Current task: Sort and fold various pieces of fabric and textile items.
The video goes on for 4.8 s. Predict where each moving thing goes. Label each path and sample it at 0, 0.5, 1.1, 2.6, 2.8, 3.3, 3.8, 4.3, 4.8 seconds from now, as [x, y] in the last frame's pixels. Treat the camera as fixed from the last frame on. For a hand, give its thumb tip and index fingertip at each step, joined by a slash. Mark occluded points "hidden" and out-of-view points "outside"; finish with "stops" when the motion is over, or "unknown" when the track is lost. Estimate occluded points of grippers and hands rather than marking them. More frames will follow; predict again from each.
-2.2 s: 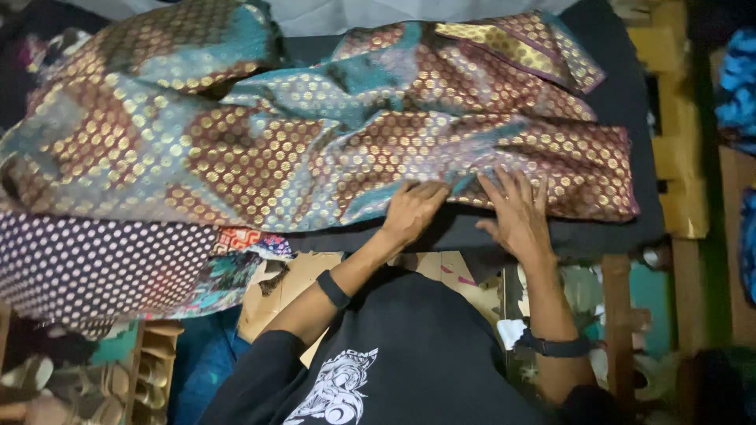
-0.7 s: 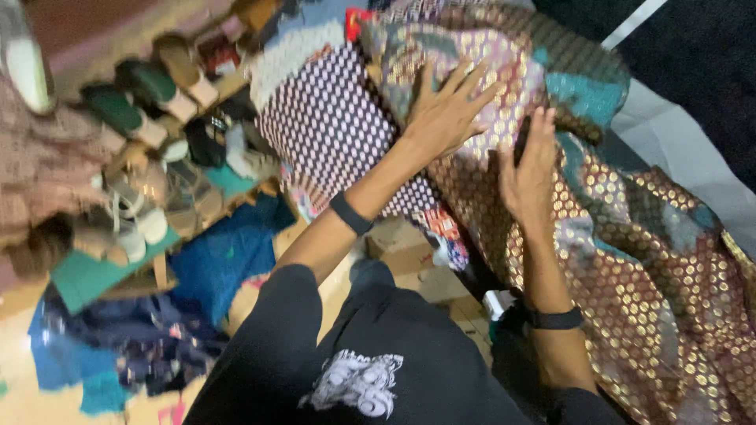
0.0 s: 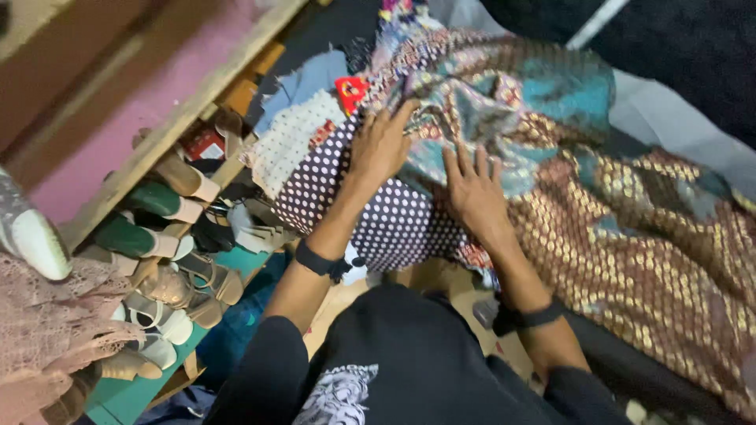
teal and maroon gold-dotted brocade fabric: [567, 195] [570, 198] [570, 229] [601, 288] [644, 305] [619, 304] [612, 312] [599, 305] [585, 298]
left hand: [411, 143]/[409, 105] [389, 160]/[382, 141] [481, 289]/[508, 232] [612, 389]/[596, 355] outside outside [608, 417]/[612, 380] [526, 344]/[555, 334] [521, 330]/[536, 320]
right hand: [432, 202]/[452, 150] [444, 208]/[432, 172] [501, 234]/[524, 202] outside outside outside outside/[651, 413] outside/[637, 391] [612, 408]/[638, 385]

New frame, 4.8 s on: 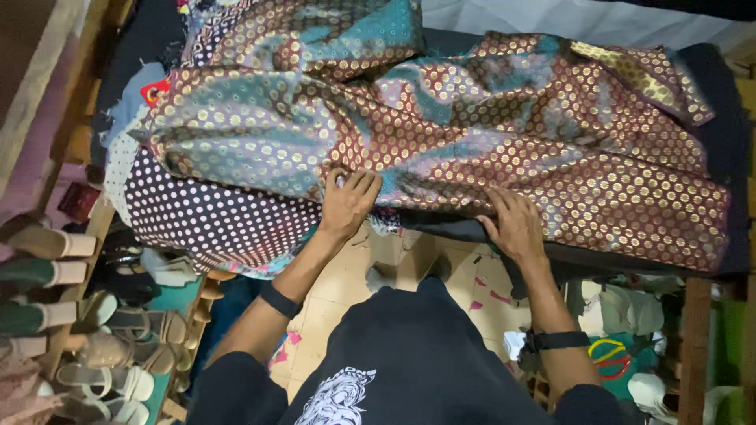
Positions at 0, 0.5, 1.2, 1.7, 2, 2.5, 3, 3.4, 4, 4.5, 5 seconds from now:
teal and maroon gold-dotted brocade fabric: [408, 136] [402, 124] [433, 125] [481, 122] [496, 112] [478, 109] [461, 110] [481, 91] [463, 89] [425, 79] [386, 78]
left hand: [369, 192]/[376, 176] [335, 191]/[347, 173] [333, 189]/[344, 182] [514, 217]/[525, 195] [513, 181]/[516, 174] [515, 137]/[511, 135] [520, 109]/[518, 111] [542, 114]/[556, 92] [433, 146]/[421, 135] [298, 181]/[313, 124] [235, 176]/[248, 129]
right hand: [480, 217]/[489, 187] [510, 217]/[495, 194] [576, 249]/[574, 216] [614, 228]/[608, 209] [699, 257]/[693, 218] [745, 183]/[746, 173] outside [682, 130]/[707, 102] [506, 152]/[508, 121] [371, 176]/[361, 134] [363, 166]/[335, 139]

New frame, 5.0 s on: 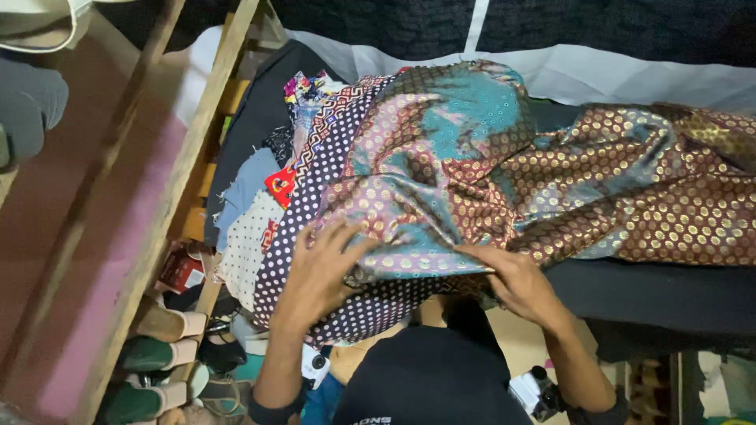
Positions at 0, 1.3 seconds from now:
teal and maroon gold-dotted brocade fabric: [520, 189] [563, 193]
left hand: [362, 289]/[377, 244] [363, 196]/[358, 177]
right hand: [490, 272]/[460, 246] [507, 208]/[514, 201]

